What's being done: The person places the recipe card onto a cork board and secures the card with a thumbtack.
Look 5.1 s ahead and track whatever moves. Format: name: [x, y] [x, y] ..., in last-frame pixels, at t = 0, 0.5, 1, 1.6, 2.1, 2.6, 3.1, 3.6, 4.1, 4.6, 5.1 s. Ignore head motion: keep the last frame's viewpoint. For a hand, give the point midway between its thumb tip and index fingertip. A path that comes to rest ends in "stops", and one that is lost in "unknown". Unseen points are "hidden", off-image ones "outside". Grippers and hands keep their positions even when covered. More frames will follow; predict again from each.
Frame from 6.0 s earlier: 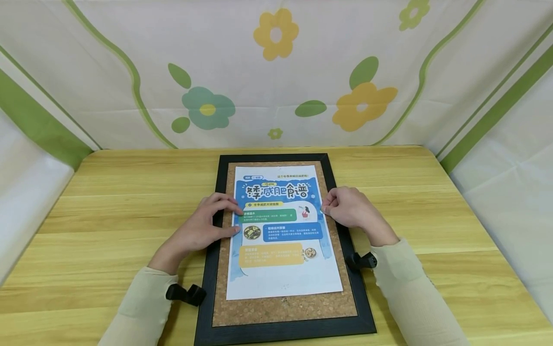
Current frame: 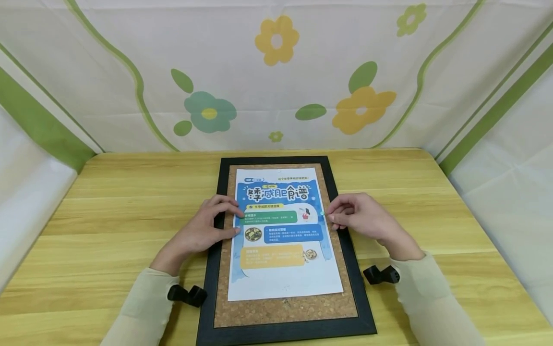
green thumbtack: [327, 217] [313, 227] [301, 246] [288, 261] [286, 264] [286, 267] [286, 281] [286, 286] stops
right hand: [329, 217] [315, 228] [302, 246] [289, 261] [286, 264] [286, 269] [285, 283] [286, 288] stops

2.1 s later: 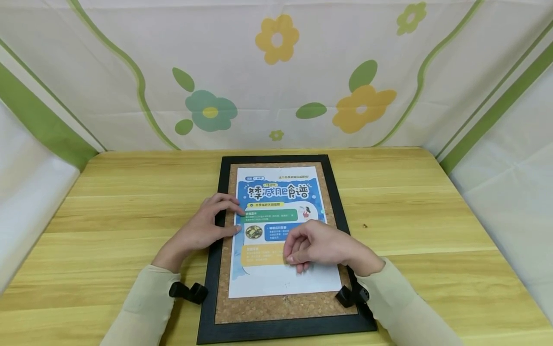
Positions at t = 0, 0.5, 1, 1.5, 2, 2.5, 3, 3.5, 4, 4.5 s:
green thumbtack: [286, 261] [286, 265] [286, 279] [286, 284] stops
right hand: [286, 262] [287, 267] [285, 280] [286, 286] stops

